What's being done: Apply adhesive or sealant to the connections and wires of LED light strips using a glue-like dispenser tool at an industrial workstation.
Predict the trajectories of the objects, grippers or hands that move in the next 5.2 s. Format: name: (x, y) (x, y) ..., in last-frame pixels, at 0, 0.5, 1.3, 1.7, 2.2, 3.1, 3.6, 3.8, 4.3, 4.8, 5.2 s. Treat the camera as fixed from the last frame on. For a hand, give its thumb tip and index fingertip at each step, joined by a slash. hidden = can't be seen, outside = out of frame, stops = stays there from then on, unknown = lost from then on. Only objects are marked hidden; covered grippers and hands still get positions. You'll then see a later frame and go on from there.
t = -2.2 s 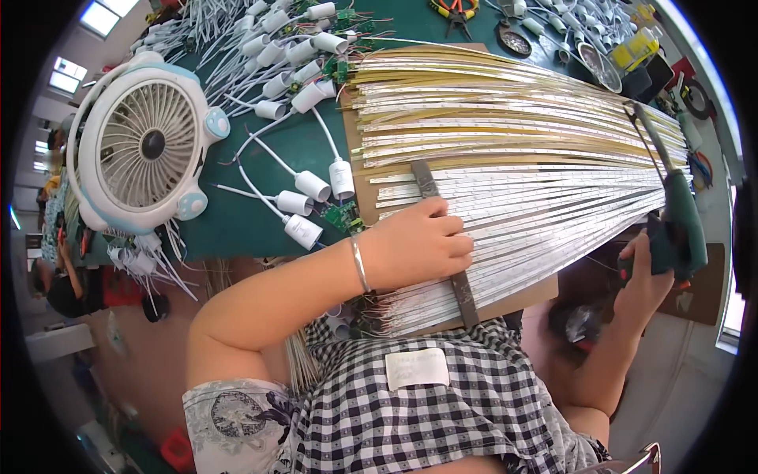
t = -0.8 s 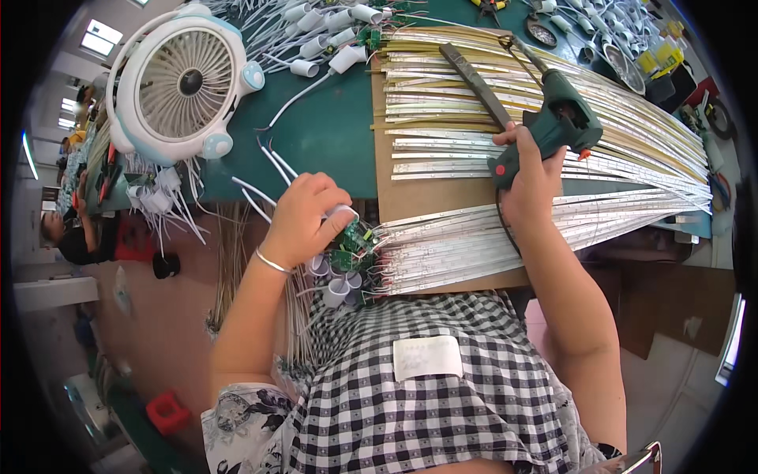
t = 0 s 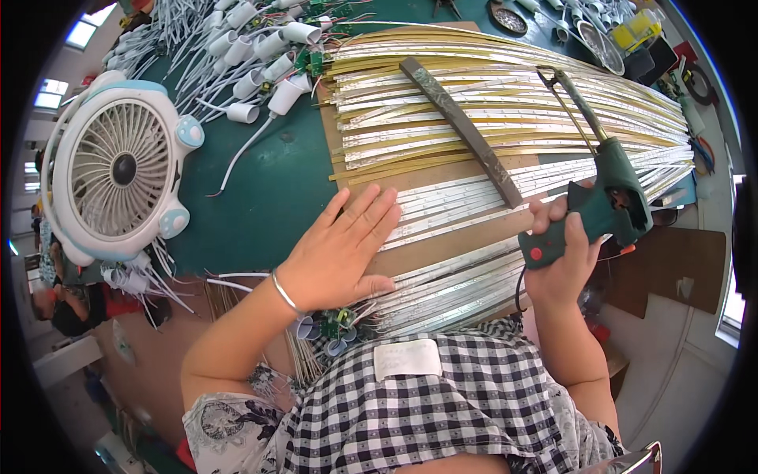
green soldering gun: (614, 192) (641, 215) (667, 226) (611, 194) (521, 204) (542, 182) (548, 185) (526, 175) (518, 176) (641, 213) (629, 207)
flat dark metal bar: (463, 128) (470, 133) (469, 206) (483, 207) (483, 207) (483, 207) (483, 207) (483, 207) (483, 207) (488, 212) (431, 222)
small group of white LED strips: (468, 199) (465, 200) (465, 200) (466, 211) (441, 235) (446, 229) (443, 229) (436, 231) (460, 219) stops
left hand: (394, 286)/(394, 208) (443, 143)/(473, 130) (479, 220)/(495, 205) (380, 280)/(391, 217) (389, 321)/(388, 250) (390, 218)/(383, 211) (372, 226)/(368, 206) (388, 286)/(396, 221) (386, 294)/(386, 231) (447, 214)/(468, 192) (376, 225)/(400, 198)
right hand: (570, 214)/(582, 179) (608, 228)/(615, 199) (633, 242)/(641, 213) (572, 248)/(569, 188) (482, 267)/(470, 220) (502, 237)/(505, 181) (504, 239)/(506, 188) (483, 237)/(481, 185) (488, 239)/(470, 199) (605, 242)/(610, 199) (589, 250)/(593, 199)

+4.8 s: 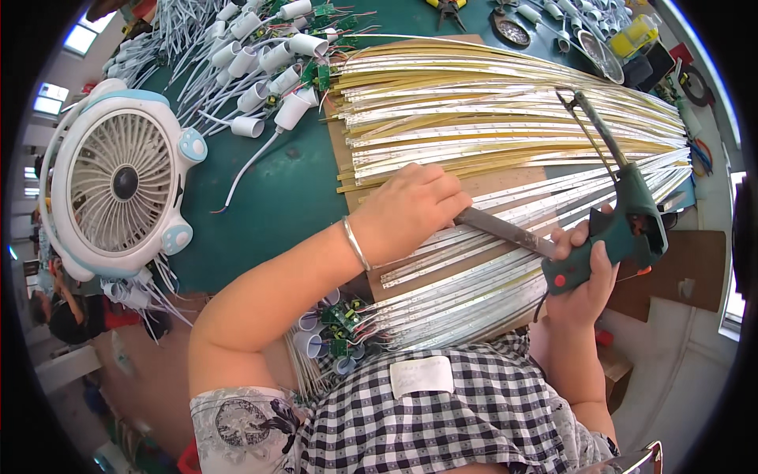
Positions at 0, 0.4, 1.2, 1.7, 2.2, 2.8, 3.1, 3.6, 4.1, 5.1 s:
green soldering gun: (634, 216) (621, 211) (576, 197) (613, 217) (611, 214) (613, 227) (603, 251) (469, 225) (468, 223) (470, 217)
flat dark metal bar: (486, 223) (431, 234) (415, 225) stops
left hand: (446, 226)/(466, 204) (378, 238)/(400, 212) (377, 308)/(394, 276) (290, 107)/(285, 65) (291, 202)/(280, 140) (299, 157)/(308, 148) (312, 169)/(316, 165) (409, 286)/(410, 280) (406, 287)/(407, 280) (398, 289)/(398, 279)
right hand: (600, 246)/(603, 205) (584, 254)/(586, 205) (540, 246)/(541, 198) (577, 254)/(582, 213) (577, 255)/(580, 213) (575, 270)/(580, 223) (546, 294)/(555, 237) (425, 290)/(430, 269) (427, 280)/(429, 273) (428, 274)/(428, 275)

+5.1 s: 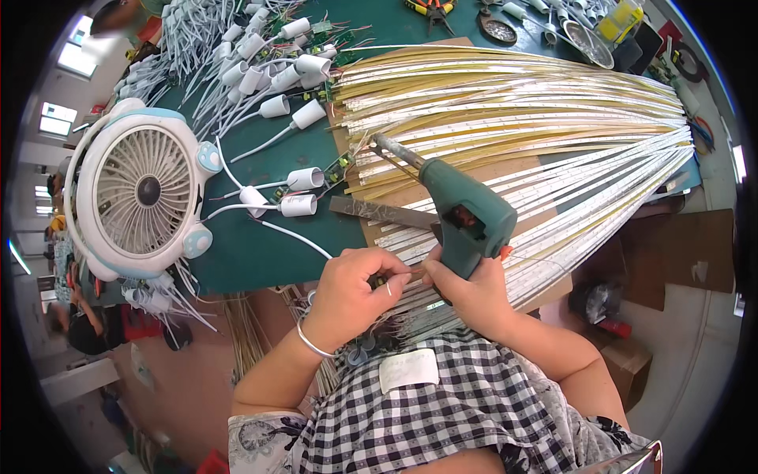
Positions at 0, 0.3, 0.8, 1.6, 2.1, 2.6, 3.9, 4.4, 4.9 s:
green soldering gun: (465, 207) (457, 211) (452, 219) (447, 222) (458, 219) (615, 328) (517, 326) (521, 329) (513, 328)
left hand: (402, 280)/(401, 271) (401, 277)/(400, 272) (402, 280)/(399, 277) (398, 299)/(402, 287) (328, 261)/(339, 254) (373, 285)/(382, 275) (380, 288)/(387, 276) stops
right hand: (428, 264)/(429, 265) (425, 271)/(426, 266) (422, 276)/(421, 266) (420, 277)/(423, 257) (428, 277)/(431, 262) (568, 325)/(569, 305) (496, 360)/(496, 314) (492, 367)/(493, 318) (493, 367)/(491, 320)

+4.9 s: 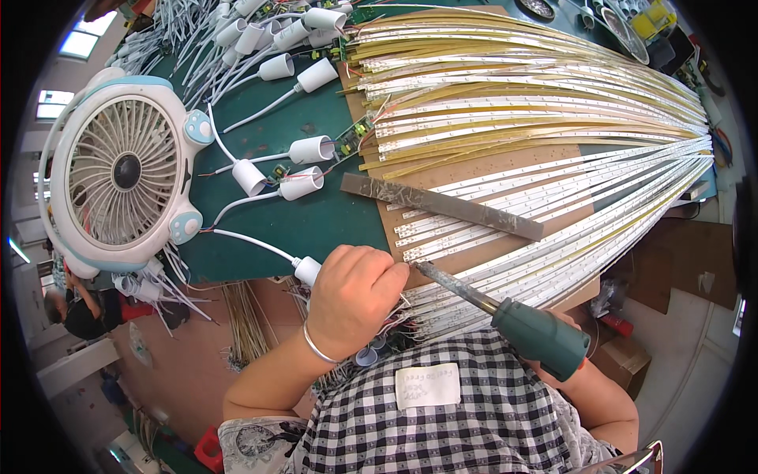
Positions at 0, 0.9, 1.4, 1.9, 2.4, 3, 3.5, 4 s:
green soldering gun: (537, 333) (550, 334) (550, 333) (550, 333) (539, 335) (575, 319) (582, 303) (582, 303)
left hand: (393, 283)/(402, 271) (390, 283)/(399, 270) (391, 280)/(390, 278) (393, 268)/(393, 273) (392, 268)/(392, 272) (398, 267)/(396, 271) (400, 271)/(398, 267) (296, 180)/(293, 163)
right hand: (512, 374)/(513, 322) (522, 364)/(524, 321) (524, 357)/(522, 325) (523, 356)/(522, 321) (516, 365)/(511, 322) (543, 343)/(535, 303) (551, 330)/(544, 287) (551, 330)/(544, 285)

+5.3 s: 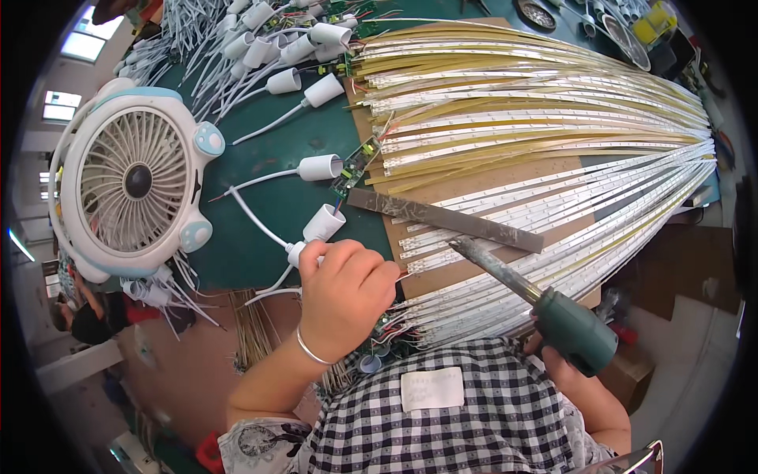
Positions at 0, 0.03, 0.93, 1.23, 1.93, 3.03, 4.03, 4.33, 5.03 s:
green soldering gun: (572, 328) (570, 328) (540, 338) (537, 337) (537, 339) (558, 334) (557, 334) (558, 334) (546, 336)
left hand: (387, 277)/(392, 270) (388, 278)/(395, 271) (387, 283)/(400, 272) (390, 283)/(398, 273) (388, 282)/(400, 271) (380, 288)/(388, 283) (393, 278)/(397, 277) (401, 277)/(402, 272) (402, 271)/(403, 270)
right hand: (544, 344)/(537, 312) (543, 345)/(537, 312) (512, 362)/(513, 325) (509, 365)/(514, 324) (513, 364)/(511, 330) (526, 357)/(517, 336) (526, 354)/(524, 322) (529, 350)/(518, 336) (522, 362)/(525, 324)

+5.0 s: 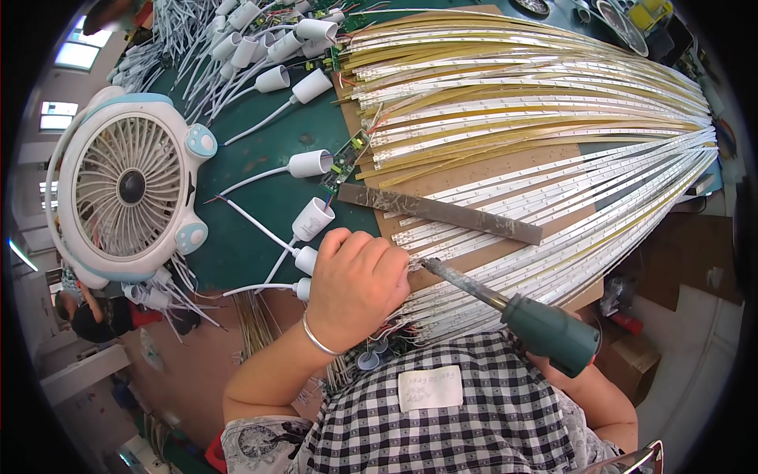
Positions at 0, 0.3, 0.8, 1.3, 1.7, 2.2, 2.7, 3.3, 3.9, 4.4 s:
green soldering gun: (547, 331) (545, 332) (568, 323) (578, 312) (580, 308) (583, 306) (573, 309) (567, 312) (549, 318) (544, 315)
white lamp socket with cord and circuit board: (310, 164) (310, 164) (310, 164) (310, 164) (309, 163) (275, 230) (300, 236) stops
white lamp socket with cord and circuit board: (313, 219) (313, 219) (313, 219) (313, 219) (313, 219) (296, 204) (273, 196) stops
left hand: (396, 267)/(397, 266) (396, 266)/(398, 266) (397, 268)/(398, 266) (406, 272)/(402, 263) (375, 157)/(357, 122) (308, 236)/(315, 226) (380, 268)/(386, 256) (387, 257)/(383, 255) stops
right hand: (523, 357)/(525, 318) (521, 359)/(523, 322) (536, 345)/(531, 312) (546, 335)/(536, 302) (550, 338)/(543, 300) (549, 334)/(541, 294) (544, 339)/(532, 302) (538, 342)/(527, 301) (520, 346)/(512, 326) (516, 345)/(509, 324)

